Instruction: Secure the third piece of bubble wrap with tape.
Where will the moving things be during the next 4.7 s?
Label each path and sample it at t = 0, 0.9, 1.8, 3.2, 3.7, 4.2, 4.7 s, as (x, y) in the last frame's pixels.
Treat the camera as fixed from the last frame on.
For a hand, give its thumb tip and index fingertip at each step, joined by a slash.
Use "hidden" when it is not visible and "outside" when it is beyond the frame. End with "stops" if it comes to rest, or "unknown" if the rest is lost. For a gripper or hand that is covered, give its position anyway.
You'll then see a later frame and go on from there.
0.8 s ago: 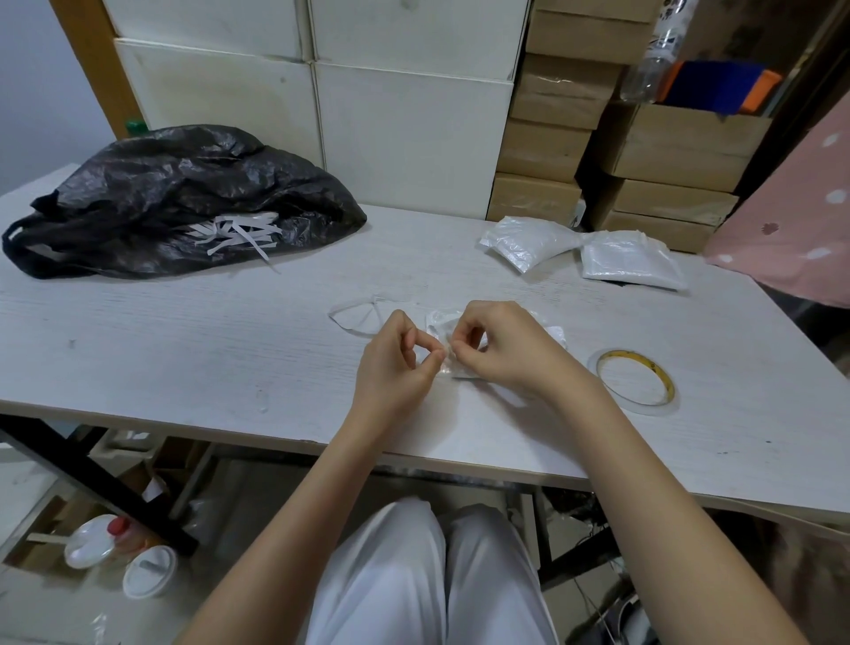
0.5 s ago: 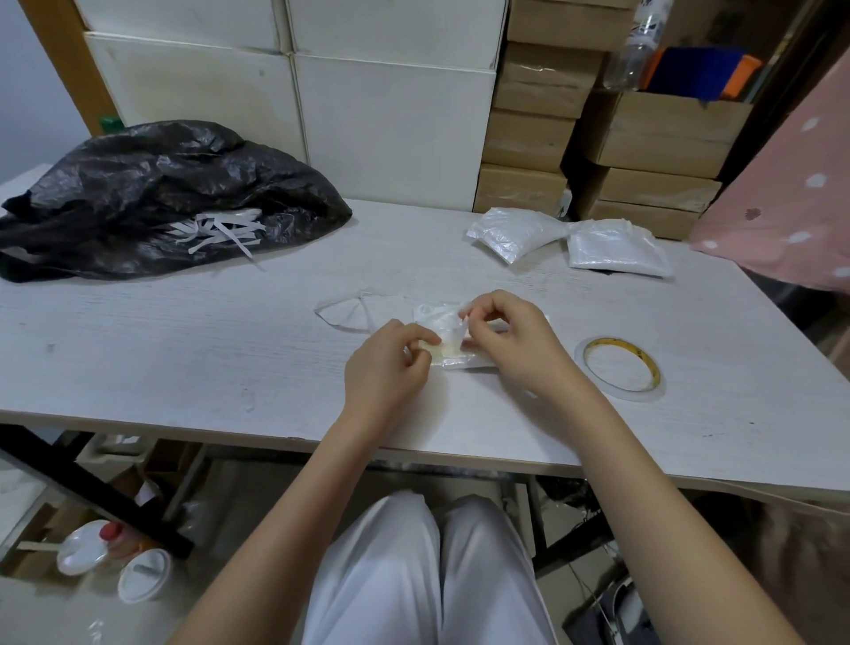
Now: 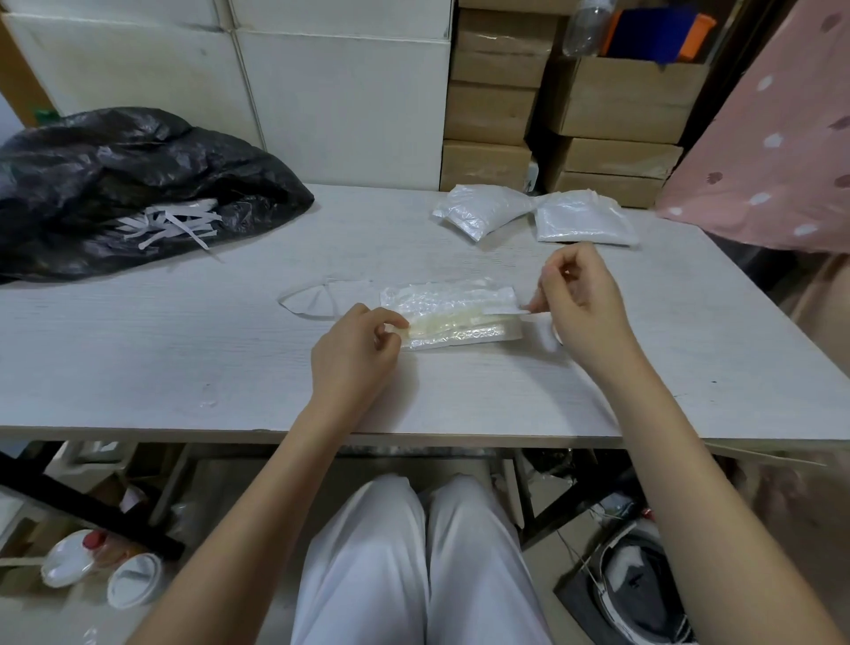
single white tape backing strip: (511, 311) (314, 221) (336, 294) hidden hidden hidden hidden
left hand: (383, 329)/(409, 325) (388, 325)/(403, 320) (381, 327)/(407, 320) (389, 303)/(397, 288) (434, 296)/(435, 284) (412, 300)/(383, 305) (416, 309)/(404, 306)
right hand: (549, 268)/(545, 274) (305, 183)/(299, 178) (368, 231)/(342, 240) (497, 292)/(501, 294) (450, 304)/(452, 281) (493, 296)/(515, 324) (465, 305)/(479, 273)

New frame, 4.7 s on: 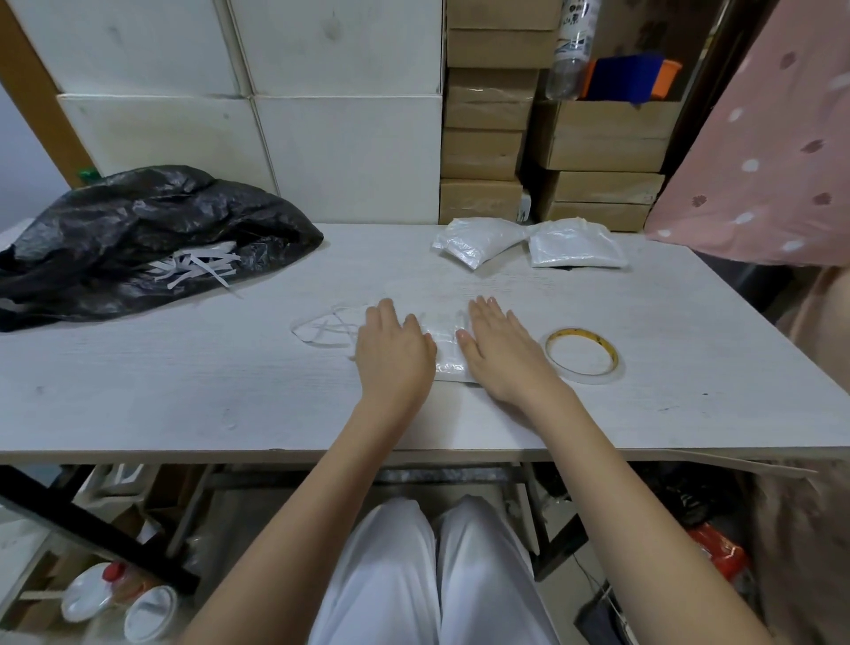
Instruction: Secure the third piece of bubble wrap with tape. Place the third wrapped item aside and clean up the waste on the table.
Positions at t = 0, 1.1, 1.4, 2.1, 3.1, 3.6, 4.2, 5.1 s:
flat rectangular bubble-wrapped package: (449, 347) (419, 254) (390, 243) (383, 243) stops
bunch of white tape backing strips: (325, 328) (325, 328) (325, 328) (325, 328) (349, 330) (362, 326) (337, 305) (207, 256)
left hand: (417, 334)/(406, 332) (405, 242)/(394, 246) (368, 235)/(347, 240) (364, 234)/(348, 235) (340, 346)/(325, 308) (358, 326)/(359, 321) (348, 314)/(357, 303) (205, 250)/(206, 247)
right hand: (462, 328)/(475, 299) (457, 242)/(470, 253) (417, 233)/(426, 236) (421, 243)/(418, 237) (342, 344)/(350, 301) (366, 322)/(366, 322) (330, 276)/(333, 276) (214, 241)/(211, 240)

